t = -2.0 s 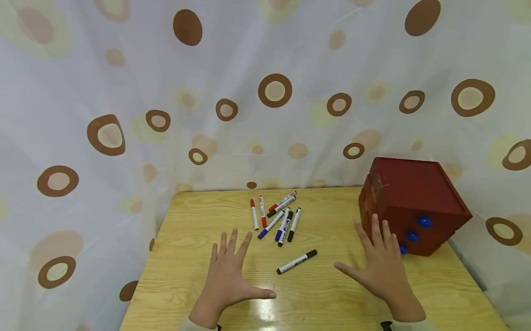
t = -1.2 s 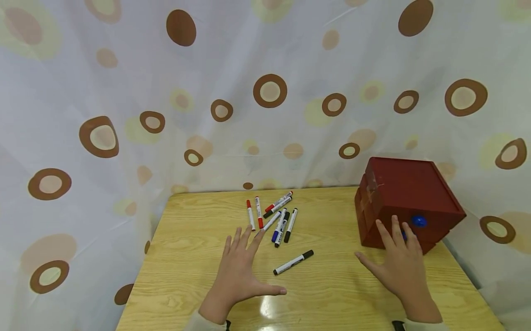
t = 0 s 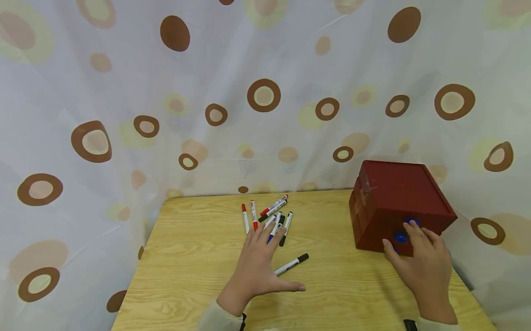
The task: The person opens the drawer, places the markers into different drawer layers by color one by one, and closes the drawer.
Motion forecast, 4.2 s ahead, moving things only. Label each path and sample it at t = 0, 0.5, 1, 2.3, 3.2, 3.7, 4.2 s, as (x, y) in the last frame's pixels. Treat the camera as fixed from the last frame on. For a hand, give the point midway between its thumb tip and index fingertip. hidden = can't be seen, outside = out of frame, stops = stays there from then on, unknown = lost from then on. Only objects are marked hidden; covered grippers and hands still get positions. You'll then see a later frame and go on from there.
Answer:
left hand: (300, 251) (306, 251) (315, 249) (352, 241) (372, 232) (379, 227) (385, 222)
right hand: (396, 230) (403, 229) (417, 224) (436, 218) (432, 212) (430, 211) (425, 210)

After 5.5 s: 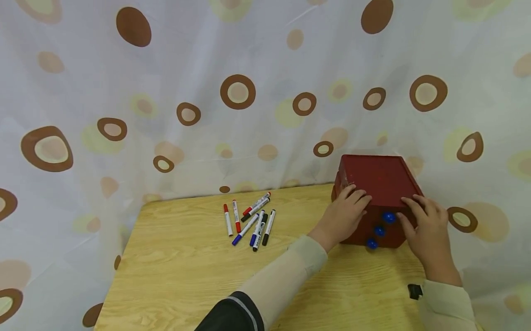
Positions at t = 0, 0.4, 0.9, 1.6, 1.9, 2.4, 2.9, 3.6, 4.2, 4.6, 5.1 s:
dark red drawer cabinet: (378, 199) (378, 199) (374, 200) (365, 207) (359, 210) (354, 214) (346, 216) (334, 221) (325, 221) stops
red top drawer with blue knob: (388, 213) (388, 213) (382, 215) (374, 223) (368, 227) (363, 230) (355, 233) (343, 239) (335, 239) stops
left hand: (371, 202) (368, 202) (365, 204) (359, 212) (353, 213) (346, 216) (338, 220) (327, 226) (318, 227) stops
right hand: (401, 205) (399, 206) (395, 208) (387, 214) (382, 218) (377, 222) (368, 225) (357, 229) (348, 230) (352, 233) (344, 239)

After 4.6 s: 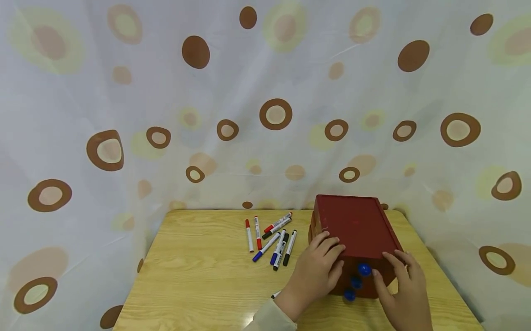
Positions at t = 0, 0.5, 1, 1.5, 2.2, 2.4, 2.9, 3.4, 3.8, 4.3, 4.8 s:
red top drawer with blue knob: (363, 264) (363, 264) (364, 263) (364, 264) (366, 272) (367, 274) (367, 273) (367, 273) (366, 271) (368, 273) (370, 280)
right hand: (380, 260) (371, 265) (362, 267) (362, 271) (367, 282) (368, 285) (373, 281) (385, 259) (376, 259) (379, 266) (379, 272)

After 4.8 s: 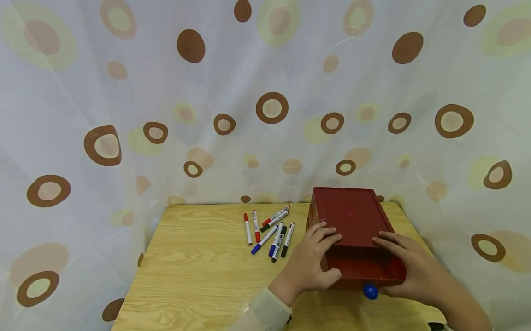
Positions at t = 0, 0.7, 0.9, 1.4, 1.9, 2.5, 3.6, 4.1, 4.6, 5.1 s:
white marker with black cap: hidden hidden hidden hidden (293, 274) (292, 277) (291, 245) (321, 245) (355, 249) (366, 255)
left hand: (344, 247) (345, 251) (339, 249) (312, 246) (300, 266) (293, 276) (295, 247) (323, 246) (348, 249) (360, 255)

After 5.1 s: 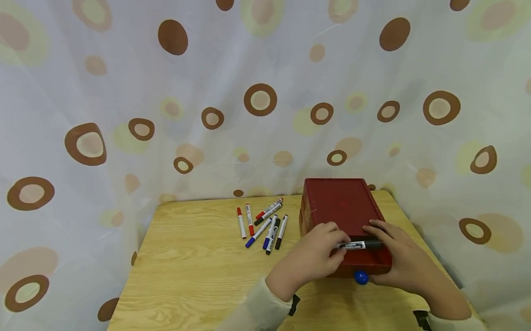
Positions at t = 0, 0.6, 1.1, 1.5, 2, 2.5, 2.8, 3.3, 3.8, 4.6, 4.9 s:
white marker with black cap: (357, 245) (339, 263) stops
white marker with black cap: (281, 232) (281, 232) (281, 232) (281, 232) (281, 232) (288, 221) (289, 220) (290, 222) (290, 220) (331, 201) (344, 218)
left hand: (351, 245) (330, 229) (296, 216) (293, 222) (293, 231) (291, 233) (291, 231) (290, 230) (291, 229) (310, 222) (328, 232)

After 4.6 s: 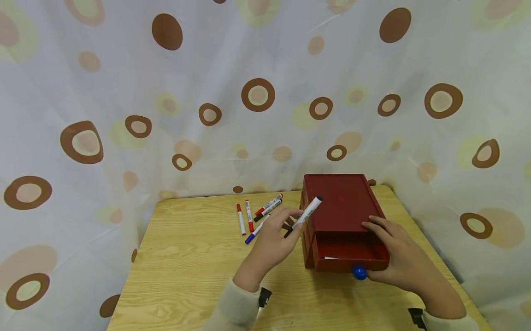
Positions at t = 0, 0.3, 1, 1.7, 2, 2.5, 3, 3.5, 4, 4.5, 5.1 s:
white marker with black cap: (304, 216) (325, 229) (357, 241) hidden hidden hidden hidden hidden hidden hidden hidden
left hand: (309, 219) (326, 230) (352, 241) (318, 224) (304, 225) (287, 229) (284, 232) (283, 236) (279, 230) (284, 217) (300, 214)

